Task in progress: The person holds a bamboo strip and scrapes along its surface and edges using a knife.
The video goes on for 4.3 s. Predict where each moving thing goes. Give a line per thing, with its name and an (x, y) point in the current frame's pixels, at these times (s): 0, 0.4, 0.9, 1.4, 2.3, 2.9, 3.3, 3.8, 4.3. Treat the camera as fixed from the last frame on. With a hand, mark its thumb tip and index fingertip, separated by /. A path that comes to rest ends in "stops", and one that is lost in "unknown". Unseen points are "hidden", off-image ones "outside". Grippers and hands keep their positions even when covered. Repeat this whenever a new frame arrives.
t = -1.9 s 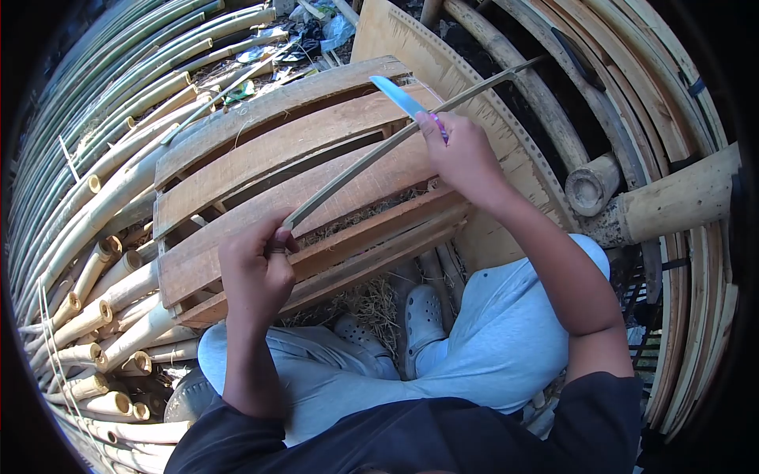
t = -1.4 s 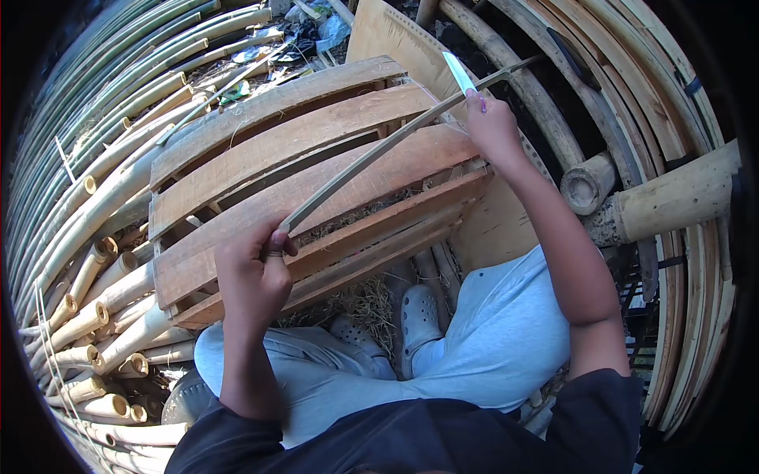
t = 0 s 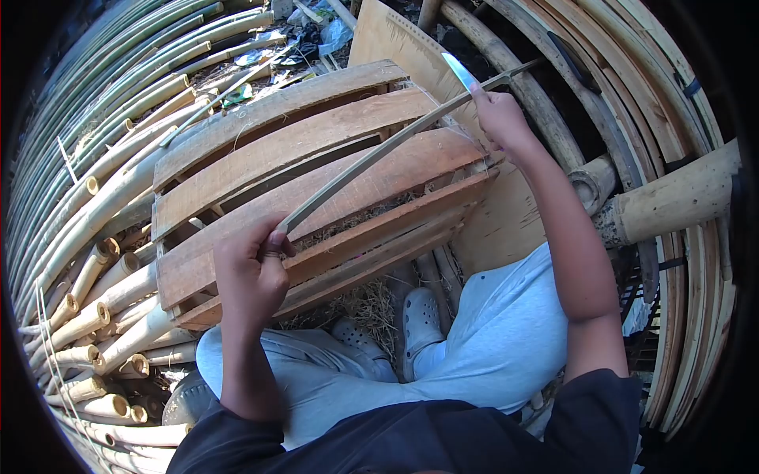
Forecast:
knife with pink handle: (472, 84) (473, 85) (464, 96) (465, 88) (463, 96) (472, 85) (469, 84) (467, 96) (446, 108)
right hand: (466, 91)/(468, 120) (467, 89)/(469, 120) (463, 94)/(468, 116) (468, 86)/(474, 114) (460, 97)/(467, 117) (469, 91)/(472, 117) (460, 90)/(464, 117) (468, 96)/(473, 119) (458, 107)/(461, 131)

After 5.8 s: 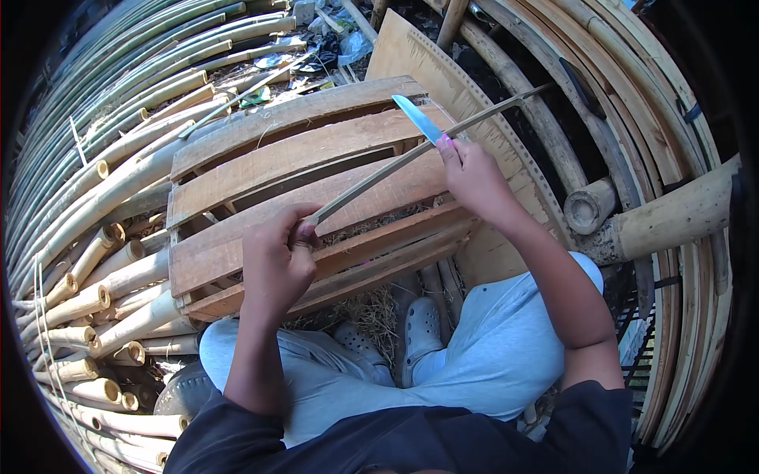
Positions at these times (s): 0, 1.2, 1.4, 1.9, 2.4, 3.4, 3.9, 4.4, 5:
long thin bamboo strip: (407, 158) (442, 162) (436, 159) (429, 153) (421, 152) (426, 158) stops
knife with pink handle: (436, 136) (471, 141) (483, 134) (480, 130) (456, 144) (479, 127) (466, 134) (477, 125) (426, 153)
left hand: (304, 223)/(315, 206) (368, 238)/(366, 213) (359, 240)/(360, 202) (351, 229)/(353, 196) (322, 221)/(327, 203) (327, 230)/(326, 217) stops
right hand: (446, 139)/(451, 161) (478, 143)/(484, 160) (488, 136)/(493, 156) (481, 139)/(485, 158) (463, 146)/(468, 163) (475, 130)/(481, 153) (468, 134)/(470, 163) (472, 130)/(474, 158) (430, 156)/(438, 181)

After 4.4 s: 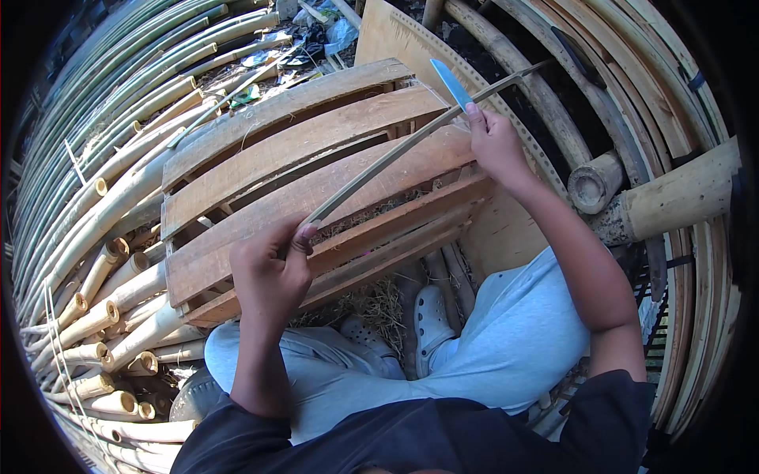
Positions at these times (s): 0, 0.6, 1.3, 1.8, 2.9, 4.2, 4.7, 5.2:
long thin bamboo strip: (406, 146) (403, 146) (393, 139) (387, 135) (391, 137) (396, 151) stops
knife with pink handle: (466, 103) (410, 138) (427, 122) (434, 108) (425, 111) (416, 135) (422, 129) (414, 137)
left hand: (310, 226)/(308, 215) (307, 225)/(306, 215) (315, 241)/(320, 208) (303, 217)/(305, 204) (310, 220)/(318, 203) (326, 229)/(334, 219) stops
right hand: (460, 108)/(466, 138) (413, 141)/(426, 166) (413, 134)/(429, 153) (437, 110)/(448, 138) (430, 104)/(444, 139) (419, 128)/(429, 169) (427, 125)/(438, 165) (425, 125)/(436, 167)

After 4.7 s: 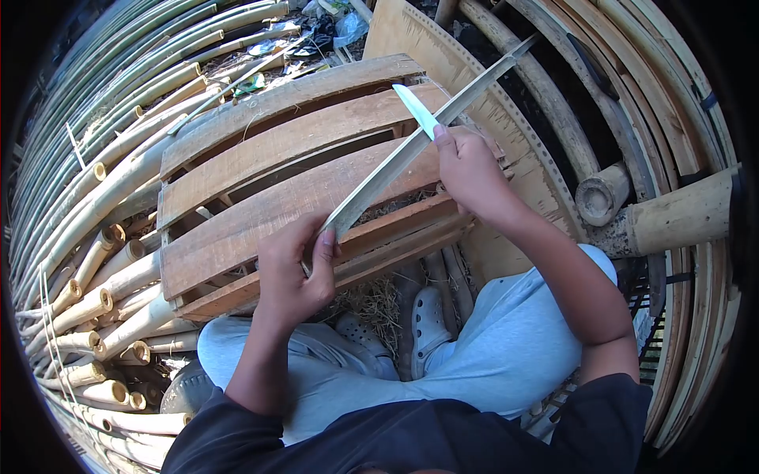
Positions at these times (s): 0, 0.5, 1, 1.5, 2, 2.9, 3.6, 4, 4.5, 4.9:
knife with pink handle: (433, 129) (425, 136) (416, 143) (402, 156) (435, 125) (411, 148) (418, 141) (435, 126) (385, 174) (406, 147)
right hand: (439, 125)/(448, 167) (437, 125)/(445, 169) (429, 124)/(440, 169) (410, 148)/(430, 189) (428, 133)/(441, 171) (422, 139)/(441, 173) (421, 136)/(439, 177) (422, 138)/(434, 173) (399, 161)/(411, 199) (404, 157)/(413, 196)

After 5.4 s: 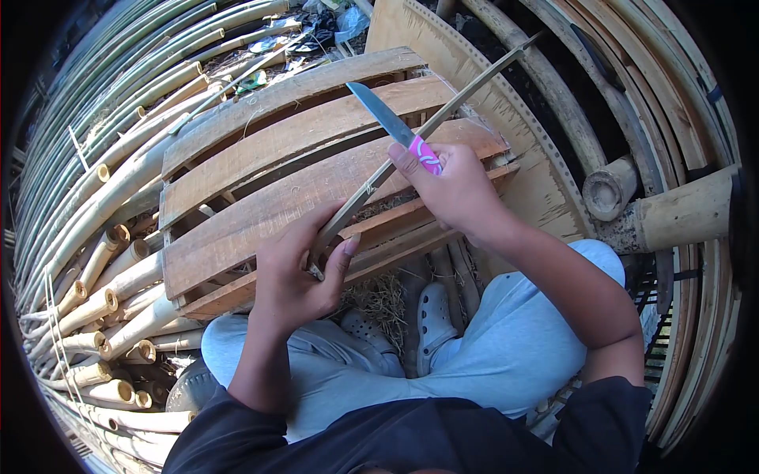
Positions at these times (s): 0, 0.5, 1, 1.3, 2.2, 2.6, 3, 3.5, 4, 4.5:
long thin bamboo strip: (406, 147) (418, 145) stops
knife with pink handle: (412, 140) (433, 120) (428, 122) (459, 113) (382, 183) (393, 167) (448, 105) (413, 141) (449, 105) (453, 102)
left hand: (342, 237)/(339, 201) (346, 273)/(352, 210) (344, 247)/(351, 206) (327, 246)/(346, 201) (336, 243)/(349, 202) (337, 243)/(349, 204) (332, 229)/(343, 200) (331, 235)/(344, 200) (326, 237)/(346, 205) (332, 243)/(352, 204)
right hand: (390, 150)/(412, 190) (415, 129)/(435, 164) (423, 124)/(439, 160) (463, 120)/(473, 151) (396, 172)/(414, 206) (401, 165)/(420, 198) (434, 120)/(448, 152) (424, 132)/(443, 163) (447, 108)/(466, 143) (449, 110)/(466, 147)

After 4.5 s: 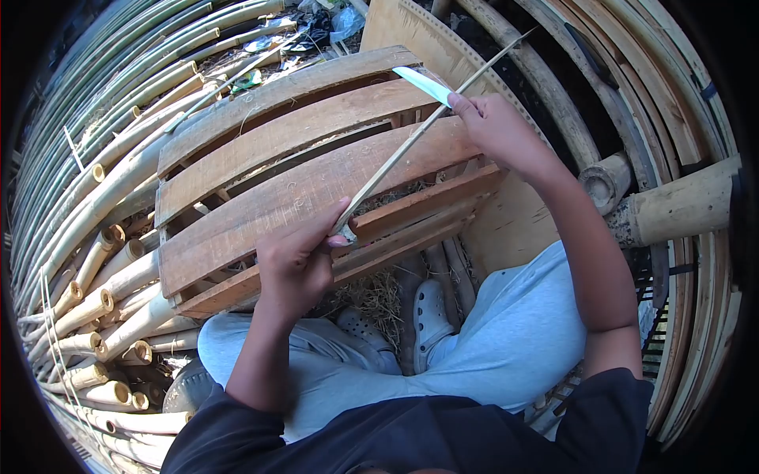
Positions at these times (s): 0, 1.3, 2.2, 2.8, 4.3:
long thin bamboo strip: (413, 137) (419, 134) (417, 132) (418, 134) (379, 140)
knife with pink handle: (448, 98) (412, 144) (390, 164) (356, 217) (404, 127)
left hand: (329, 237)/(349, 198) (328, 233)/(350, 199) (336, 224)/(332, 229) (336, 225)/(329, 232) (255, 226)/(247, 185)
right hand: (444, 106)/(461, 142) (411, 156)/(420, 182) (385, 173)/(405, 206) (368, 202)/(384, 236) (403, 138)/(412, 132)

